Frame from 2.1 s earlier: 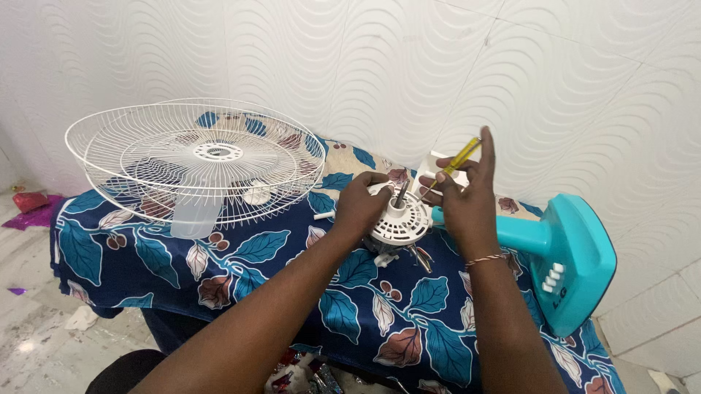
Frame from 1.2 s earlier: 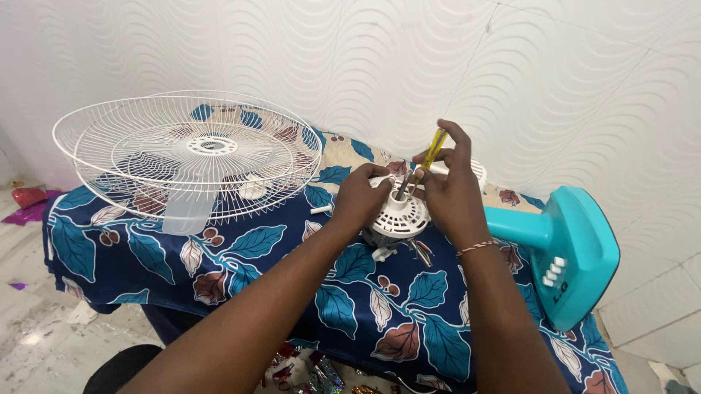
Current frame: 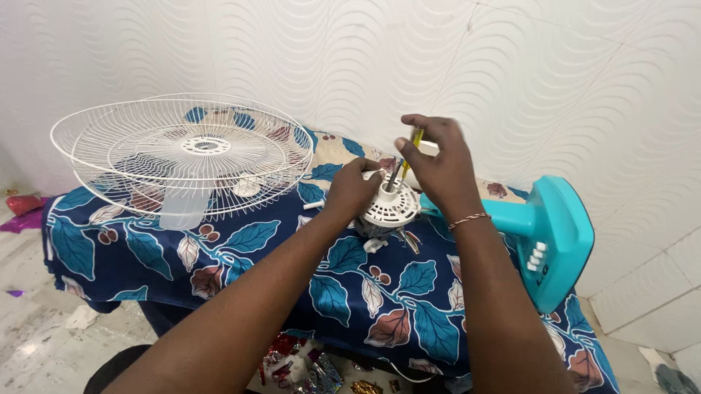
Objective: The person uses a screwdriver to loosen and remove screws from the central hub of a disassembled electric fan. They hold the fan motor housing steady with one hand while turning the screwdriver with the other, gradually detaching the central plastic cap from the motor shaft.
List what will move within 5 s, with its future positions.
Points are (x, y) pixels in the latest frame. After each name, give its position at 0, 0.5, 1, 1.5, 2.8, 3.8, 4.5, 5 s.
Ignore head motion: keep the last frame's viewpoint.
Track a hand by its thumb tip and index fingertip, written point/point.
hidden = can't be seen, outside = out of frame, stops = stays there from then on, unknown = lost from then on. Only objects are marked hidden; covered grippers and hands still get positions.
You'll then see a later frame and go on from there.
yellow-handled screwdriver: (410, 156) (415, 158) (419, 159) (420, 157) (421, 159) (416, 178) (412, 185) (438, 155)
right hand: (402, 142)/(407, 118) (415, 150)/(418, 127) (421, 141)/(422, 116) (422, 142)/(421, 115) (418, 149)/(423, 122) (402, 186)/(412, 175) (405, 193)/(416, 190) (439, 131)/(443, 116)

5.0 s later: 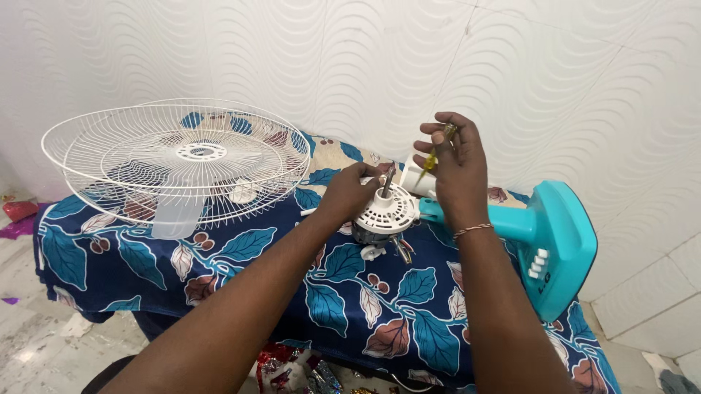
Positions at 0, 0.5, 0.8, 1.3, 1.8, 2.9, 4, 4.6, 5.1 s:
yellow-handled screwdriver: (433, 159) (419, 161) stops
right hand: (433, 134)/(438, 119) (420, 137)/(424, 125) (422, 139)/(425, 127) (419, 142)/(420, 126) (415, 141)/(416, 125) (410, 154)/(413, 124) (416, 151)/(427, 117) (403, 156)/(416, 131) (410, 154)/(419, 124)

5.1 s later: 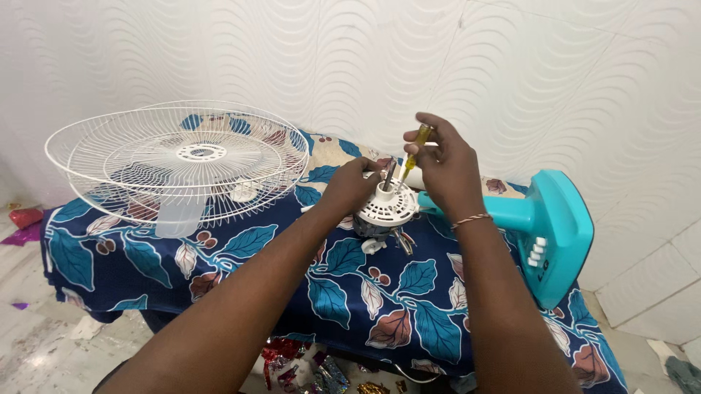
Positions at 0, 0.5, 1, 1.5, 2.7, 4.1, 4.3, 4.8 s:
yellow-handled screwdriver: (413, 156) (413, 156) (409, 155) (417, 159) (429, 162) (438, 187) (436, 189) (437, 179)
right hand: (407, 147)/(415, 117) (414, 141)/(415, 109) (396, 150)/(410, 124) (415, 148)/(423, 128) (440, 149)/(449, 126) (453, 182)/(466, 172) (452, 183)/(463, 174) (452, 172)/(465, 157)

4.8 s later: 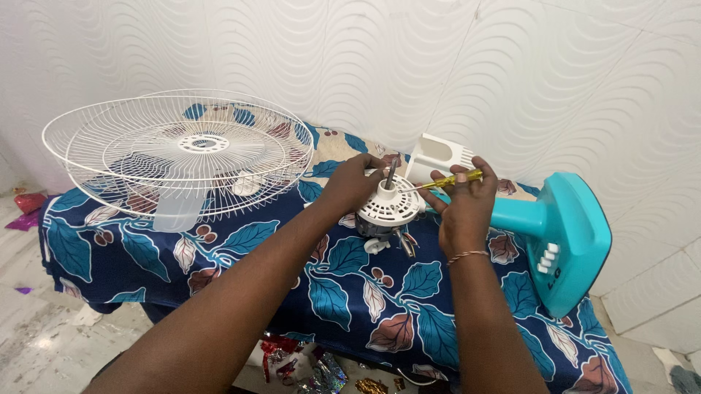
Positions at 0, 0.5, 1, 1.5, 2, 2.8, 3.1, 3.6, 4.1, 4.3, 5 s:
yellow-handled screwdriver: (444, 182) (443, 190) (447, 193) (445, 203) (448, 170) (436, 160) (426, 158) (423, 160) (430, 160) (437, 163) (444, 177)
left hand: (384, 173)/(380, 169) (389, 174)/(382, 169) (396, 179)/(400, 173) (404, 204)/(406, 190) (401, 206)/(405, 192) (403, 207)/(407, 193) (405, 206)/(406, 192) (406, 207)/(407, 193) (404, 205)/(408, 191) (401, 206)/(407, 193) (399, 202)/(402, 189)
right hand: (459, 175)/(474, 159) (461, 185)/(474, 174) (456, 182)/(476, 178) (455, 192)/(472, 188) (446, 164)/(484, 131) (430, 159)/(450, 124) (423, 151)/(427, 113) (417, 156)/(428, 129) (429, 154)/(443, 112) (422, 153)/(452, 123) (455, 169)/(473, 156)

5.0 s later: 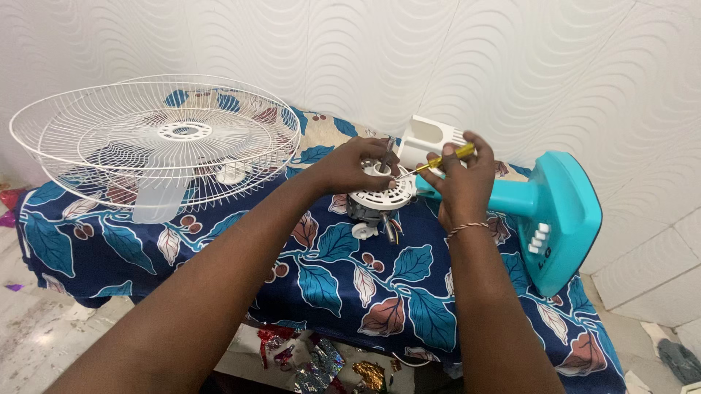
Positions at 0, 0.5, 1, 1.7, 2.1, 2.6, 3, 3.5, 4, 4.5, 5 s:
yellow-handled screwdriver: (437, 161) (437, 172) (438, 173) (439, 176) (443, 179) (421, 154) (418, 154) (409, 151) (404, 152) stops
left hand: (391, 187)/(393, 174) (388, 187)/(390, 173) (384, 183)/(388, 171) (388, 175)/(389, 156) (388, 215)/(363, 145) (381, 218)/(367, 172) stops
right hand: (448, 152)/(466, 139) (447, 162)/(465, 154) (443, 167)/(463, 161) (449, 173)/(466, 168) (454, 172)/(476, 162) (418, 148)/(454, 102) (415, 145)/(447, 99) (404, 143)/(428, 94) (393, 139)/(414, 110) (384, 128)/(405, 115) (382, 137)/(409, 111)

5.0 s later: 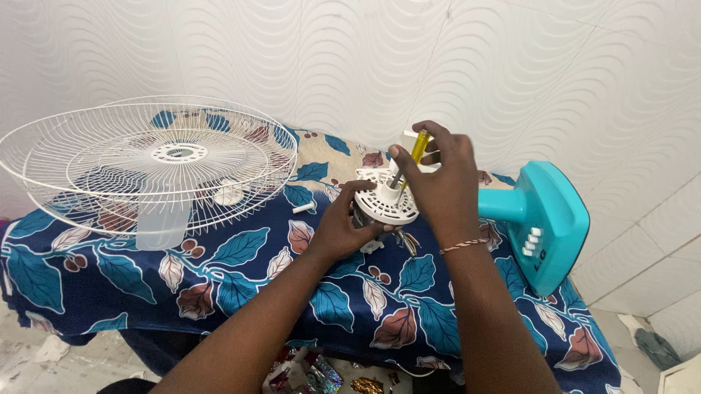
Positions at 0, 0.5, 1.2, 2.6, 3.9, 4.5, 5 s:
yellow-handled screwdriver: (413, 161) (416, 162) (421, 169) hidden (395, 156) stops
left hand: (391, 231)/(374, 187) (390, 230)/(376, 186) (393, 230)/(377, 184) (393, 229)/(376, 182) (392, 229)/(360, 160) (393, 231)/(366, 164) (394, 231)/(371, 165)
right hand: (395, 151)/(419, 126) (416, 153)/(424, 120) (425, 142)/(432, 111) (402, 199)/(411, 206) (397, 129)/(398, 108) (401, 132)/(401, 114) (406, 134)/(406, 113)

